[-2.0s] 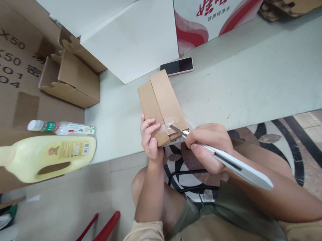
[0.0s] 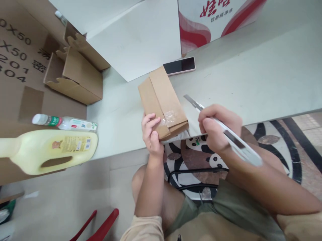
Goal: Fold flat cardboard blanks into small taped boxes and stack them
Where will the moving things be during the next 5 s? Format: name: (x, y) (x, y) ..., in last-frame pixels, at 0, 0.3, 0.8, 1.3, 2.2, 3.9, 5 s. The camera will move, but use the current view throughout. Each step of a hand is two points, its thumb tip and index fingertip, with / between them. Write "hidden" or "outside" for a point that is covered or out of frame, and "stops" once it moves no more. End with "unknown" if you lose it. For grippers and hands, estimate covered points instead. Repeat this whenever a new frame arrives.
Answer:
white utility knife: (226, 133) (193, 125) (176, 128) (177, 125) (193, 113) (213, 102) (208, 110)
small taped cardboard box: (163, 104) (153, 104) (149, 105) (145, 105) (157, 100) (172, 127) (150, 110)
left hand: (153, 131)/(160, 121) (139, 131)/(143, 122) (133, 131)/(133, 124) (129, 132)/(130, 122) (139, 125)/(140, 114) (130, 146)/(129, 121) (138, 138)/(118, 117)
right hand: (201, 121)/(198, 127) (183, 121)/(180, 116) (169, 125)/(165, 119) (171, 123)/(169, 116) (178, 110)/(185, 105) (195, 96)/(199, 99) (196, 106)/(194, 103)

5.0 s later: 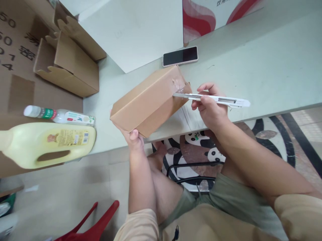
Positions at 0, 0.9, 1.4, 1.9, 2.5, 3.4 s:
white utility knife: (214, 100) (222, 91) (246, 83) (188, 94) (197, 83) (197, 83)
small taped cardboard box: (150, 102) (148, 103) (132, 110) (139, 102) (151, 96) (162, 94)
left hand: (138, 131)/(116, 108) (142, 138)/(117, 108) (101, 146)/(119, 115) (138, 135)/(116, 108) (128, 117)/(127, 110) (127, 121)/(140, 122)
right hand: (200, 96)/(198, 94) (199, 93)/(199, 91) (221, 77)/(224, 75) (192, 100)/(188, 94) (175, 126)/(172, 102) (203, 89)/(208, 103)

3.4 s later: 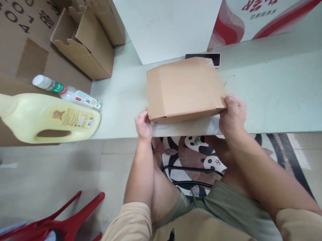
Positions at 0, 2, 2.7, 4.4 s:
small taped cardboard box: (184, 91) (172, 104) (197, 98) hidden
left hand: (144, 111)/(153, 115) (136, 105)/(134, 95) (158, 115)/(155, 105) (138, 104)/(145, 109)
right hand: (228, 94)/(227, 109) (236, 87)/(219, 90) (222, 101)/(219, 99) (224, 72)/(216, 82)

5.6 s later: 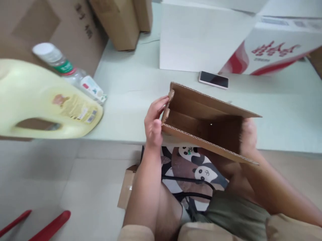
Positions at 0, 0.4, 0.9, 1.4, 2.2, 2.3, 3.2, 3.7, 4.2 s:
white utility knife: (225, 106) (225, 106) (225, 106) (228, 106) (235, 107) (237, 108) (246, 113) (245, 111) (276, 109)
small taped cardboard box: (207, 124) (174, 120) (160, 114) (167, 99) (156, 89) (156, 89) (153, 90) (150, 80) (178, 105)
left hand: (151, 123)/(168, 101) (200, 114)/(200, 113) (179, 102)/(178, 98) (198, 131)/(186, 117) (186, 111)/(179, 106) (186, 111)/(180, 107) (188, 110)/(185, 107) (183, 104)/(182, 98) (189, 111)/(183, 107)
right hand: (234, 118)/(223, 112) (248, 114)/(241, 108) (249, 121)/(234, 108) unknown

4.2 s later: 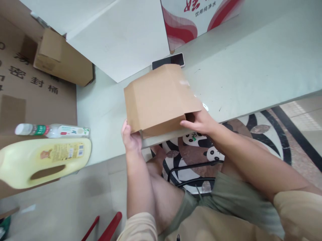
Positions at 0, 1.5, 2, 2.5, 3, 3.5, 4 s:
small taped cardboard box: (161, 100) (167, 136) (162, 130) (158, 125) (157, 103) outside hidden
right hand: (178, 123)/(175, 101) (190, 104)/(188, 99) (195, 91)/(190, 94) (184, 113)/(189, 114) (187, 109)/(189, 112) outside (281, 27)/(265, 51)

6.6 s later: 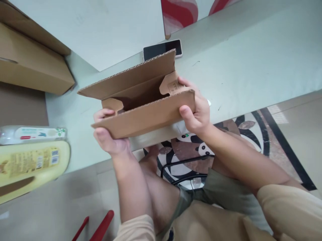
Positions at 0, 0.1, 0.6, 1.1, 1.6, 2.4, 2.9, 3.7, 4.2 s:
white utility knife: (208, 102) (208, 102) (208, 102) (208, 102) (208, 102) (187, 93) (181, 97) (177, 111) (192, 94)
small taped cardboard box: (141, 99) (143, 96) (146, 99) (155, 105) (133, 98) (118, 103) (118, 102) (117, 99) (107, 92)
right hand: (180, 110)/(168, 99) (182, 107)/(172, 88) (186, 101)/(188, 55) (185, 95)/(173, 79) (181, 110)/(160, 92) (182, 105)/(177, 94) (185, 104)/(177, 100) (185, 116)/(172, 112) (193, 104)/(187, 102)

